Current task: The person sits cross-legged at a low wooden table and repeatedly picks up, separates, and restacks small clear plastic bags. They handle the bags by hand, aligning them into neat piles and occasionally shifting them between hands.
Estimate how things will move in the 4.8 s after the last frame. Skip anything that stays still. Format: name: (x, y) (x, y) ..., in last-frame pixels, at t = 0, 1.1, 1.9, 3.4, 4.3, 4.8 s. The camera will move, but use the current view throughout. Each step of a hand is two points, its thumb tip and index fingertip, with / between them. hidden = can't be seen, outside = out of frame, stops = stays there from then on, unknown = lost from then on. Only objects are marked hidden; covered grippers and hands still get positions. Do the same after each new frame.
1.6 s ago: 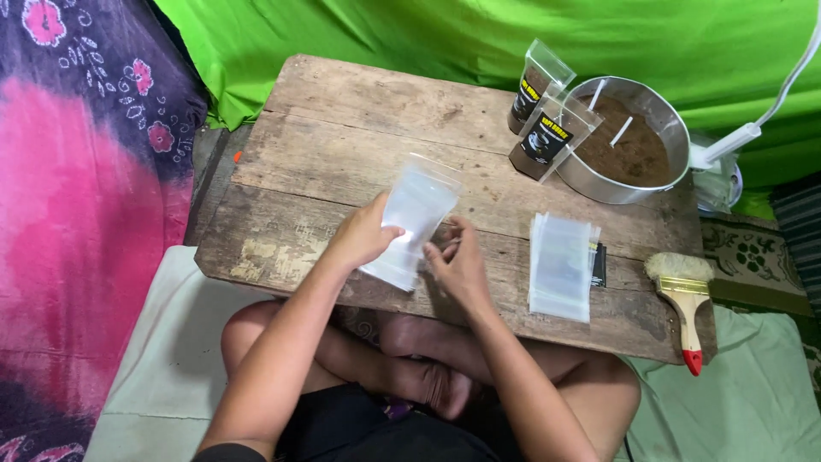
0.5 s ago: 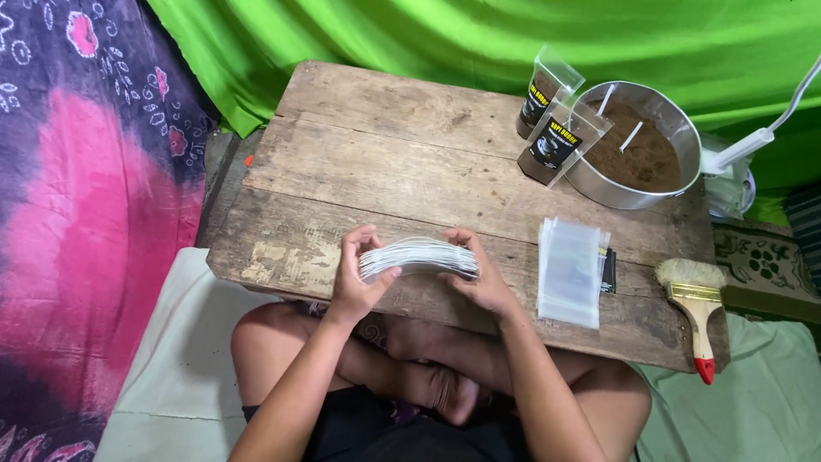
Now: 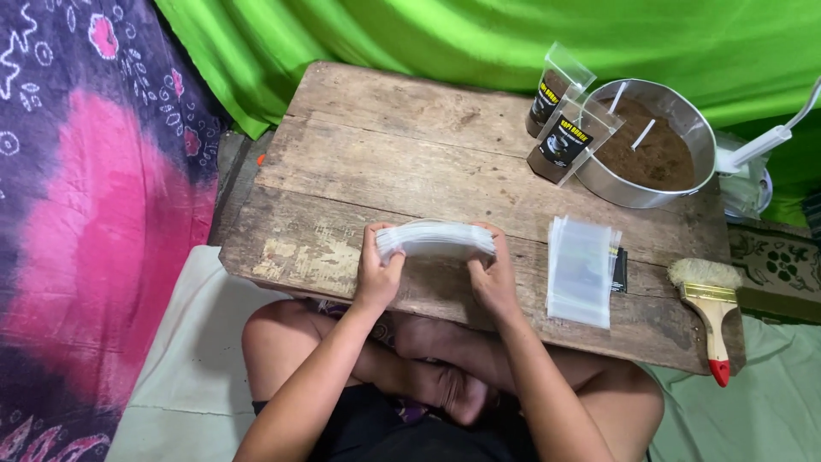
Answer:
thick stack of clear plastic bags: (435, 239) (434, 252) (428, 238) (456, 232) stops
small bunch of clear plastic bags: (580, 271) (580, 271) (580, 271) (593, 266) (551, 304) (541, 298)
left hand: (405, 253)/(399, 229) (402, 266)/(388, 225) (386, 258)/(384, 262) (549, 271)/(546, 268) (434, 192)/(440, 169) (437, 194)/(437, 183)
right hand: (469, 258)/(473, 226) (466, 270)/(482, 218) (446, 205)/(437, 187) (597, 298)/(607, 283) (540, 305)/(541, 285) (523, 300)/(527, 280)

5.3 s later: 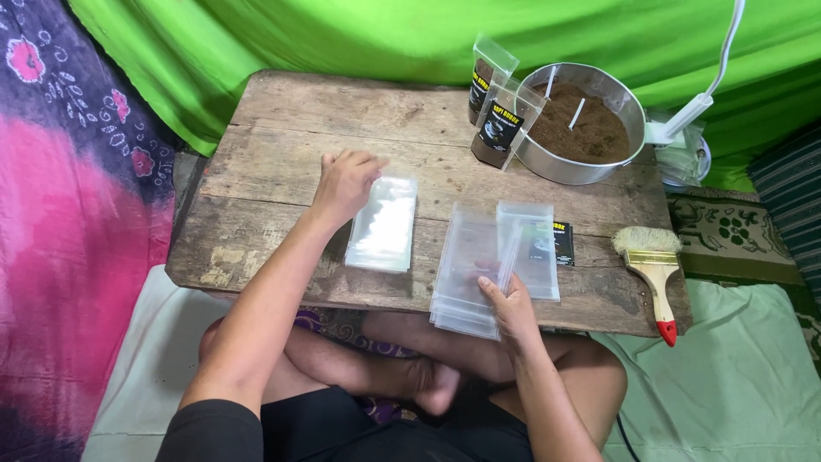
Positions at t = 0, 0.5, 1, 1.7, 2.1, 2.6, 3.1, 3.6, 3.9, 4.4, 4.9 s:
small bunch of clear plastic bags: (473, 272) (460, 310) (471, 324) (511, 313) (494, 303) (470, 300) (473, 305) (482, 305) (474, 293) (477, 307) (479, 318)
left hand: (383, 169)/(387, 170) (432, 244)/(458, 217) (373, 318)/(375, 256) (350, 226)/(353, 205) (427, 273)/(410, 255) (432, 311)/(426, 308) (415, 306)/(418, 271) (351, 232)/(342, 211) (442, 329)/(424, 310) (354, 248)/(363, 246) (391, 163)/(393, 173)
right hand: (475, 277)/(480, 277) (476, 299)/(469, 307) (486, 328)/(484, 309) (528, 317)/(525, 297) (507, 308)/(509, 289) (492, 311)/(510, 280) (492, 315)/(515, 281) (494, 311)/(516, 280) (489, 301)/(509, 284) (506, 301)/(509, 293) (506, 314)/(505, 303)

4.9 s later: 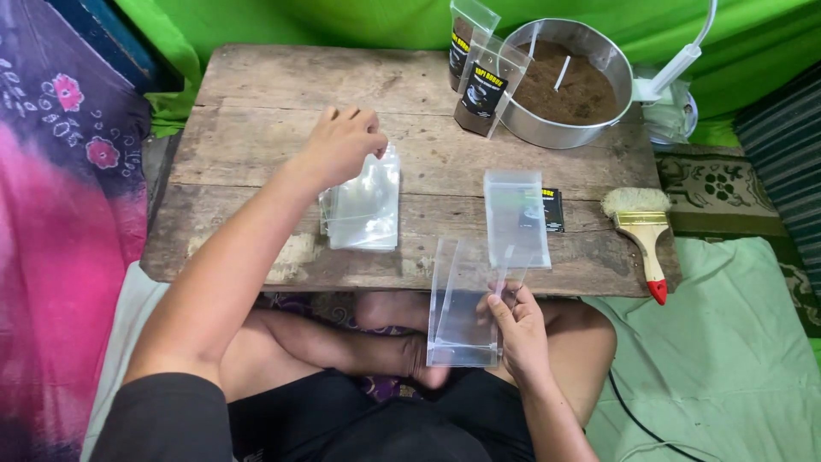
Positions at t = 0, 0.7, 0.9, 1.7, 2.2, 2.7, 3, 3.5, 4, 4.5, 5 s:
small bunch of clear plastic bags: (467, 302) (462, 289) (475, 281) (425, 170) (369, 184) hidden hidden hidden hidden hidden hidden
small bunch of clear plastic bags: (517, 218) (517, 218) (517, 218) (517, 218) (517, 218) (517, 218) (517, 218) (517, 218) (517, 218) (521, 222) (497, 243)
left hand: (367, 145)/(370, 156) (350, 232)/(355, 240) (328, 196)/(326, 194) (348, 230)/(350, 230) (278, 163)/(286, 163) (338, 181)/(340, 180) (388, 287)/(385, 228) (381, 257)/(384, 223) (432, 282)/(445, 272) (486, 248)/(482, 226) (475, 256)/(463, 252)
right hand: (493, 295)/(492, 285) (497, 271)/(497, 269) (499, 269)/(501, 260) (453, 193)/(498, 172) (384, 165)/(392, 130) (383, 186)/(406, 158) (393, 151)/(391, 123) (379, 158)/(373, 154) (546, 225)/(544, 211) (534, 258)/(550, 245) (498, 292)/(501, 262)

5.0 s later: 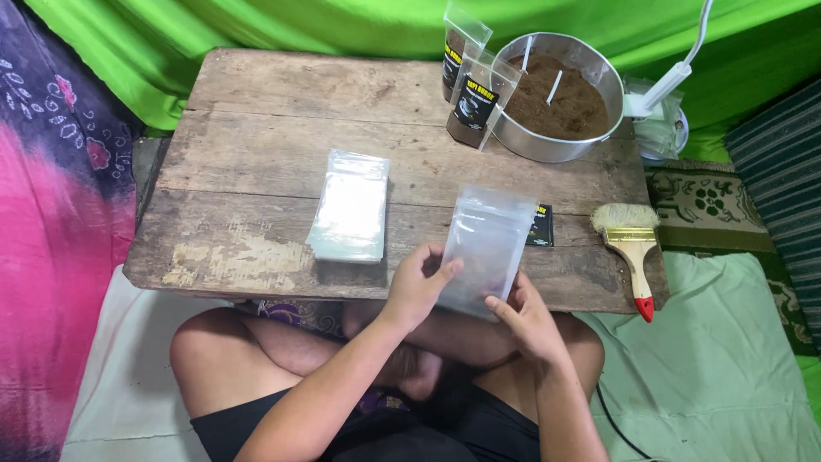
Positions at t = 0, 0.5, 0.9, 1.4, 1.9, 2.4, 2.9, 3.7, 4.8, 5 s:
small bunch of clear plastic bags: (485, 252) (464, 269) (476, 237) (480, 241) (469, 250) (466, 290) (481, 274) (492, 235) (458, 268) (456, 272)
left hand: (463, 265)/(452, 260) (388, 243)/(371, 246) (346, 170)/(357, 148) (344, 161)/(348, 146) (431, 267)/(416, 242) (389, 257)/(421, 252) (400, 221)/(394, 209) (321, 169)/(327, 177) (420, 274)/(408, 240) (420, 274)/(414, 246)
right hand: (486, 302)/(490, 271) (480, 295)/(482, 267) (490, 259)/(494, 240) (492, 261)/(495, 241) (484, 274)/(488, 261) (493, 303)/(484, 286) (492, 295)/(494, 271) (490, 247)/(496, 233) (481, 279)/(481, 271) (471, 284)/(475, 277)

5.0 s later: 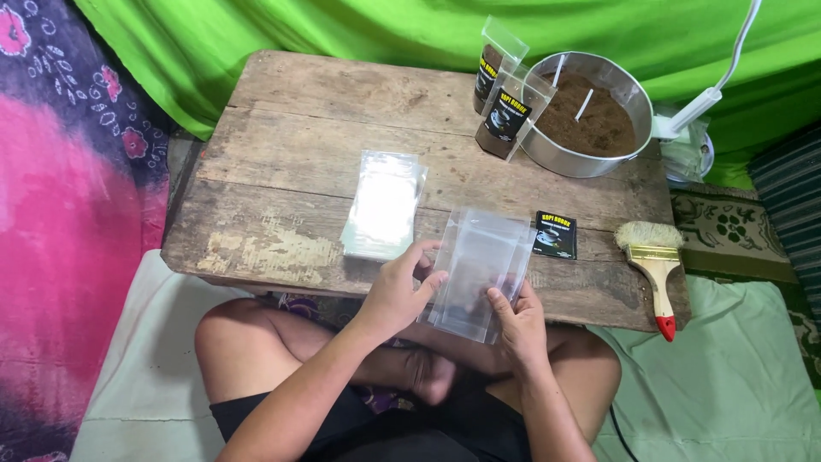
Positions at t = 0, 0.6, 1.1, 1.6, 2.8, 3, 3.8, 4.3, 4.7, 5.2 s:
small bunch of clear plastic bags: (481, 273) (503, 267) (498, 258) (468, 303) (504, 264) (493, 261) (497, 273) (448, 317) hidden hidden
left hand: (445, 274)/(440, 246) (369, 199)/(351, 165) (432, 264)/(425, 262) (457, 262)/(456, 255) (383, 219)/(381, 202) (450, 283)/(439, 278) (369, 186)/(366, 187) (445, 309)/(467, 264) (370, 213)/(356, 216) (380, 240)/(351, 213)
right hand: (491, 288)/(495, 281) (520, 282)/(518, 268) (521, 275)/(513, 268) (482, 316)/(475, 293) (508, 281)/(516, 276) (486, 281)/(498, 285) (500, 275)/(504, 264) (461, 341)/(455, 329) (513, 232)/(515, 209) (401, 177)/(393, 145)

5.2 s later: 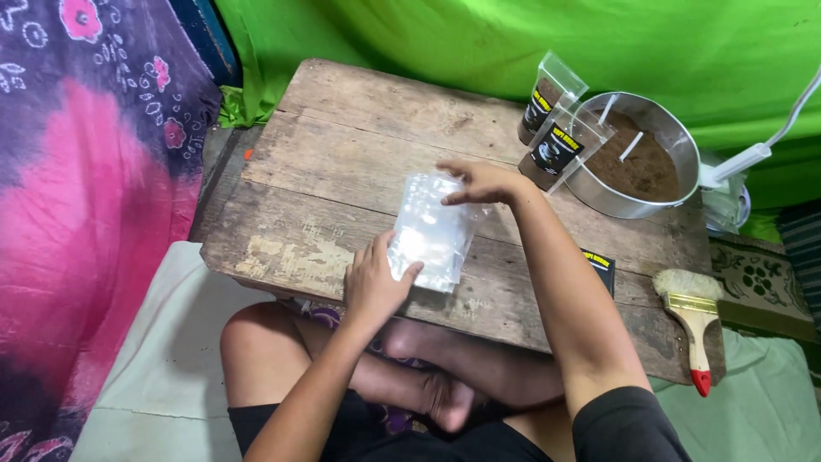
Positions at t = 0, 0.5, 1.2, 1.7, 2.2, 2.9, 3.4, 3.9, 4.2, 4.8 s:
thick stack of clear plastic bags: (432, 232) (438, 248) (479, 274) (485, 281) (481, 276) (487, 282) (488, 281) (486, 274) (488, 281) (484, 282)
left hand: (420, 265)/(391, 233) (422, 282)/(402, 234) (451, 278)/(442, 228) (421, 256)/(429, 232) (408, 248)/(436, 236) (415, 257)/(445, 250) (411, 265)/(449, 253) (424, 248)/(429, 235) (465, 319)/(443, 240) (450, 289)/(438, 261)
right hand: (443, 201)/(437, 167) (453, 234)/(453, 211) (489, 309)/(521, 257) (503, 308)/(517, 256) (501, 307)/(523, 247) (510, 296)/(515, 267) (502, 296)/(519, 266) (499, 288)/(517, 269) (496, 289)/(514, 270) (509, 300)/(545, 242)

